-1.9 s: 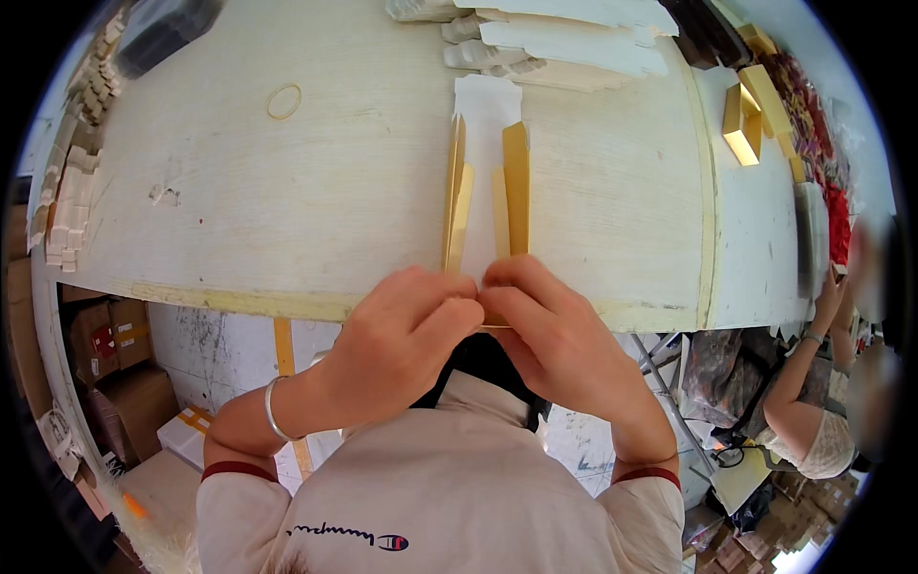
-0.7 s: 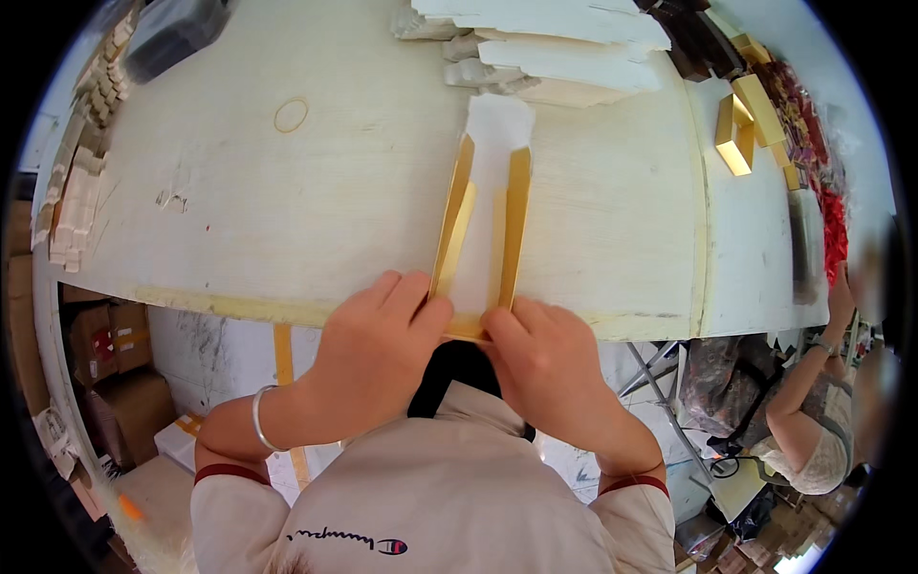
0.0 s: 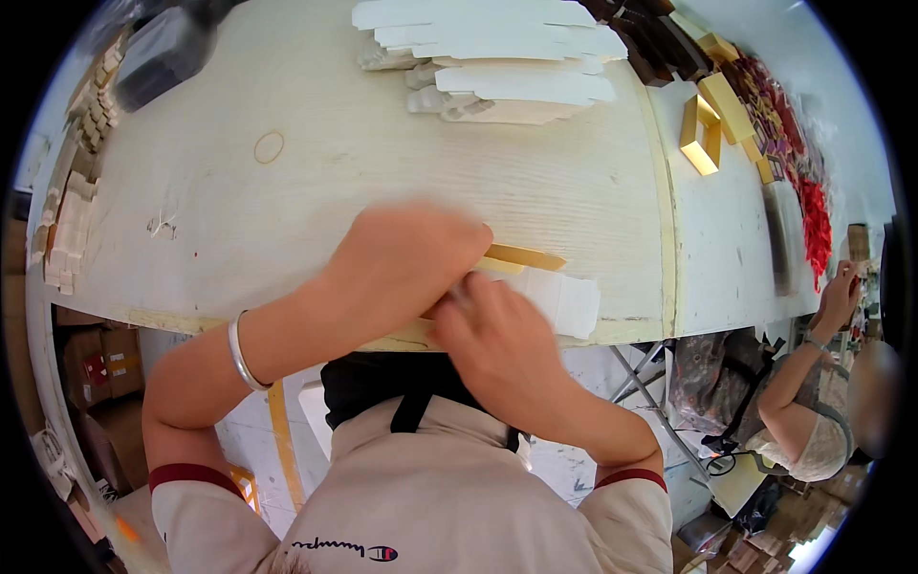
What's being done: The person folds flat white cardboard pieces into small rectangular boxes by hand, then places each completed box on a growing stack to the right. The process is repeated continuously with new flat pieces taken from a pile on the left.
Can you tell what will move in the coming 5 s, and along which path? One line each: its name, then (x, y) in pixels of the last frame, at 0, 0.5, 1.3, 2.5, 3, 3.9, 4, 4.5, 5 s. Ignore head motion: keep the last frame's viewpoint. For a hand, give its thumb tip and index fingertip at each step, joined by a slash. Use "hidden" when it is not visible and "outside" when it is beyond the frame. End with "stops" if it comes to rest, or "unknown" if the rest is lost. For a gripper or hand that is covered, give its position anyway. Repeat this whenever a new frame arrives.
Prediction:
gold and white cardboard box: (509, 280) (472, 253) (476, 232) (460, 201) (477, 196) (475, 200) (469, 201) (470, 211) (447, 227)
left hand: (434, 264)/(449, 248) (416, 332)/(450, 318) (462, 299)/(471, 286) (445, 281)/(461, 214) (437, 279)/(458, 250) (415, 263)/(427, 242) (425, 278)/(436, 265) (434, 294)/(430, 284) (422, 201)/(420, 148)
right hand: (467, 329)/(463, 315) (546, 331)/(524, 290) (485, 304)/(500, 298) (482, 265)/(482, 222) (481, 271)/(485, 251) (481, 285)/(484, 274) (478, 287)/(479, 276) (492, 304)/(471, 284) (491, 201)/(505, 163)

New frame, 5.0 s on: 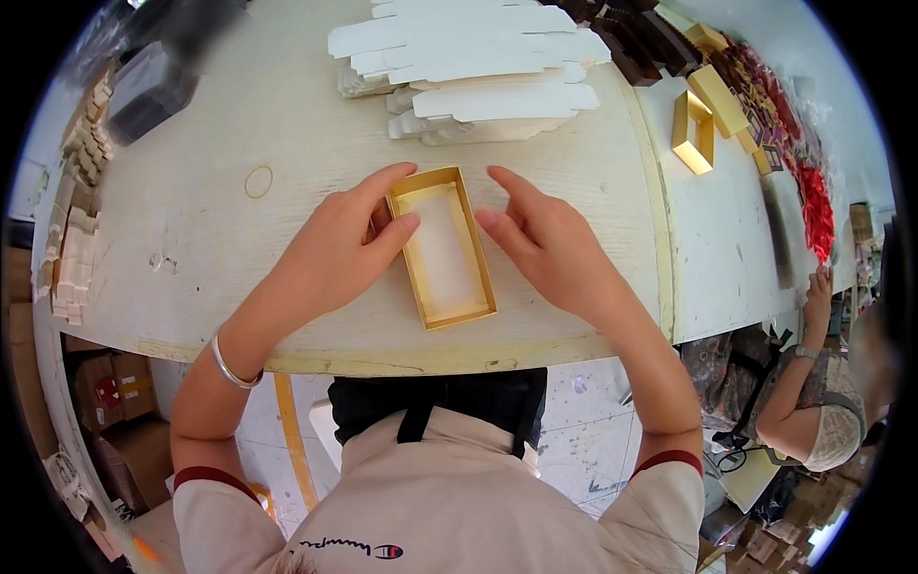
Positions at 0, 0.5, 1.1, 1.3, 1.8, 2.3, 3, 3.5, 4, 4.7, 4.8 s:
gold and white cardboard box: (443, 247) (555, 267) (692, 142) stops
gold and white cardboard box: (466, 40) (466, 40) (468, 30) (526, 27) (466, 278) (456, 308) (457, 297) (462, 326) (451, 313) (438, 311) (435, 313)
left hand: (413, 226)/(409, 172) (467, 178)/(464, 123) (441, 95)/(443, 62) (435, 77)/(460, 49) (451, 368)/(455, 346) (442, 385)/(447, 359) (456, 372)/(440, 338) (439, 300)/(455, 286) (430, 286)/(445, 282) (409, 344)/(404, 325) (413, 353)/(400, 337)
right hand: (482, 222)/(496, 181) (591, 236)/(575, 188) (678, 142)/(693, 115) (656, 164)/(693, 118) (524, 360)/(520, 334) (500, 378)/(503, 354) (459, 387)/(451, 359) (488, 392)/(492, 370) (474, 368)/(466, 350) (472, 325)/(471, 322) (477, 326)/(468, 324)

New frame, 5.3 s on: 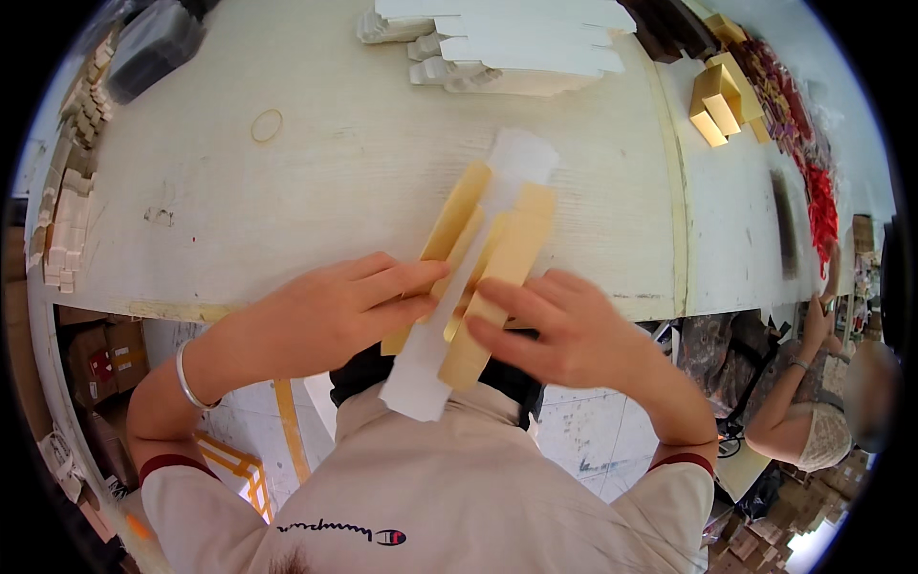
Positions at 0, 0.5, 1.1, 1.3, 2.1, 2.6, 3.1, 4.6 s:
gold and white cardboard box: (468, 273) (464, 254) (463, 241) (464, 243) (465, 237) (465, 235) (460, 228) (468, 229)
left hand: (378, 319)/(427, 307) (447, 360)/(441, 334) (469, 322)/(465, 322) (472, 323)/(467, 322) (456, 327)/(453, 317) (460, 325)/(453, 316) (464, 320)/(463, 298) (445, 333)/(444, 309)
right hand: (506, 343)/(487, 323) (492, 339)/(508, 322) (527, 339)/(506, 324) (515, 326)/(503, 313) (505, 325)/(493, 316) (498, 321)/(504, 311) (492, 313)/(497, 294) (486, 333)/(479, 312)

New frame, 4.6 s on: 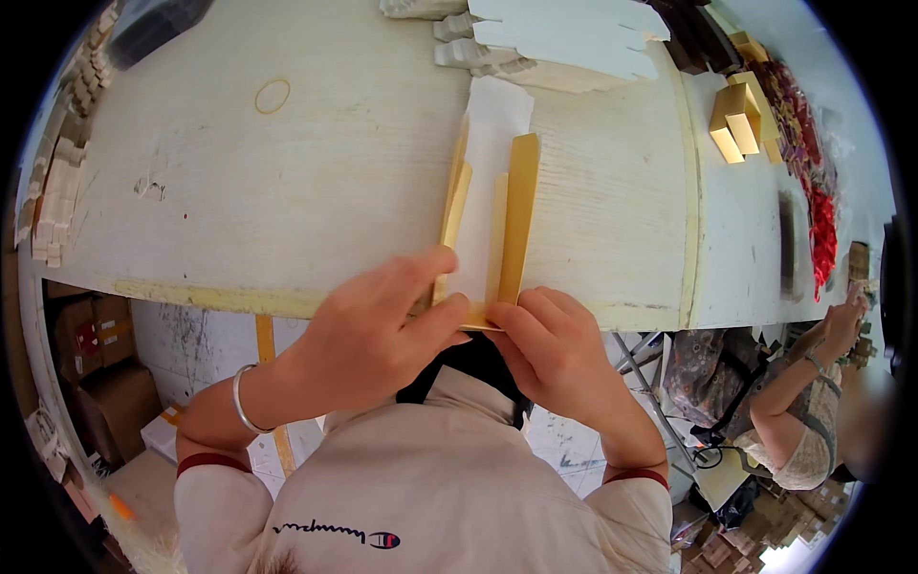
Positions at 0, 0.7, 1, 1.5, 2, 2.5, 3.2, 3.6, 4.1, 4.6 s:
gold and white cardboard box: (483, 222) (486, 229) (462, 253) (464, 236) (460, 227) (453, 223) (458, 211) (458, 202) (455, 197) (455, 187)
left hand: (452, 331)/(453, 306) (418, 288)/(453, 238) (380, 250)/(410, 238) (420, 333)/(414, 314) (442, 320)/(458, 300) (453, 311)/(459, 310) (450, 303)/(449, 300) (441, 299)/(454, 286) (431, 288)/(435, 241) (420, 277)/(427, 256)
right hand: (492, 332)/(489, 310) (503, 298)/(493, 274) (531, 309)/(539, 238) (519, 319)/(496, 302) (487, 307)/(500, 303) (530, 335)/(505, 302) (515, 332)/(502, 327) (483, 316)/(478, 307) (479, 280)/(479, 253) (481, 281)/(473, 251)

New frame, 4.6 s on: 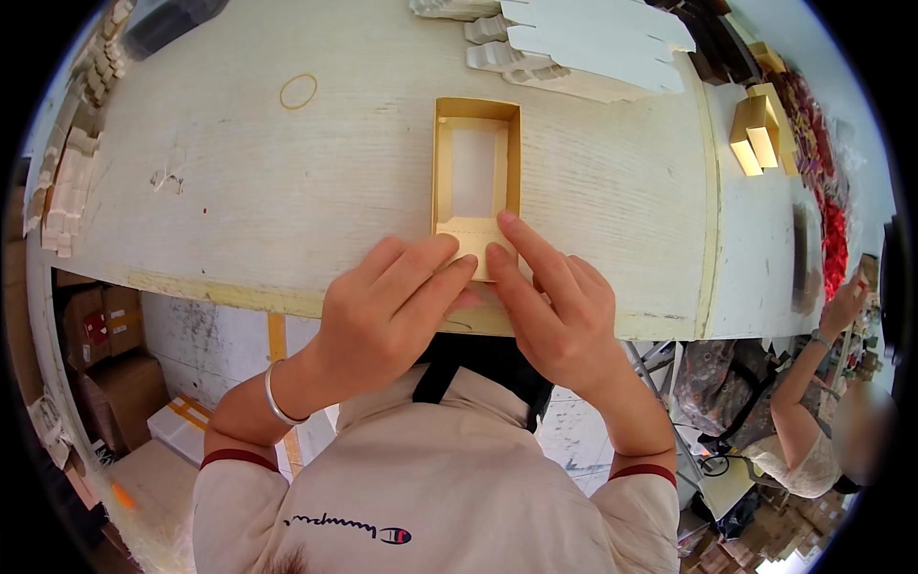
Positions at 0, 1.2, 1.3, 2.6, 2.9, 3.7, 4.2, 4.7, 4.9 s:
gold and white cardboard box: (476, 189) (463, 198) (461, 197) (768, 65) stops
gold and white cardboard box: (594, 34) (594, 34) (594, 34) (596, 13) outside (531, 247) (523, 265) stops
left hand: (448, 280)/(457, 259) (446, 292)/(456, 280) (448, 294)/(459, 280) (511, 69)/(534, 24) (516, 12)/outside (487, 311)/(493, 302) (495, 357)/(496, 322) (488, 321)/(477, 311) (482, 320)/(473, 306)
right hand: (507, 285)/(502, 256) (490, 290)/(486, 276) (492, 287)/(492, 276) (622, 100)/(618, 55) (650, 56)/(641, 39) (562, 324)/(569, 309) (553, 337)/(544, 311) (532, 328)/(547, 322) (534, 327)/(551, 332)

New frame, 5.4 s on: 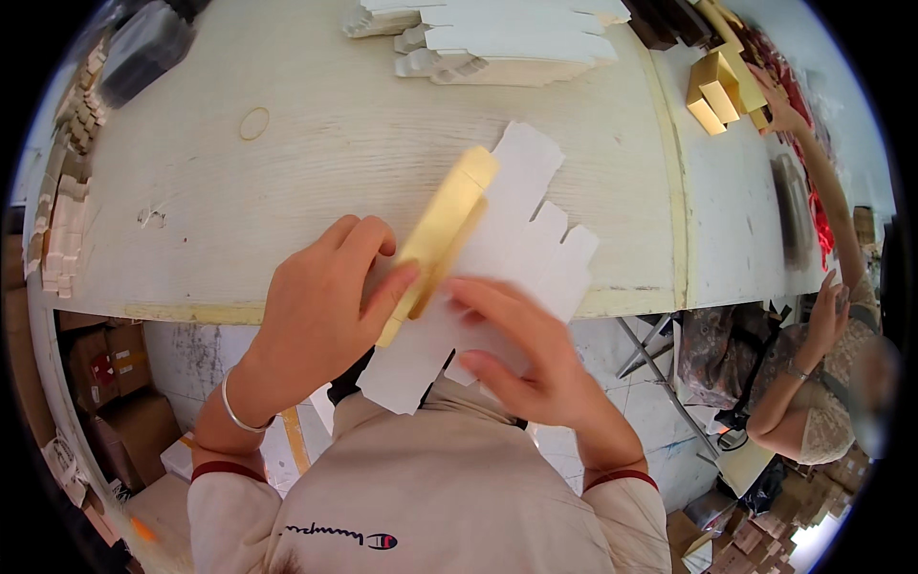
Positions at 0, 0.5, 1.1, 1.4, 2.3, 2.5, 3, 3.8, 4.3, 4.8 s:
gold and white cardboard box: (470, 265) (473, 258) (468, 252) (457, 251) (441, 236) (442, 237) (437, 233) (447, 223) (444, 220) (455, 214)
left hand: (414, 269)/(381, 263) (415, 226)/(413, 223) (433, 233)/(451, 218) (431, 292)/(430, 251) (420, 327)/(424, 310) (438, 319)/(438, 310) (440, 320)/(442, 310) (440, 321)/(441, 300) (433, 314)/(433, 292) (413, 312)/(414, 309)
right hand: (452, 362)/(448, 285) (489, 330)/(494, 308) (466, 312)/(477, 293) (462, 282)/(478, 272) (461, 326)/(477, 311) (460, 325)/(472, 309) (489, 326)/(464, 310) (474, 318)/(479, 308) (477, 312)/(466, 289) (483, 319)/(464, 307)

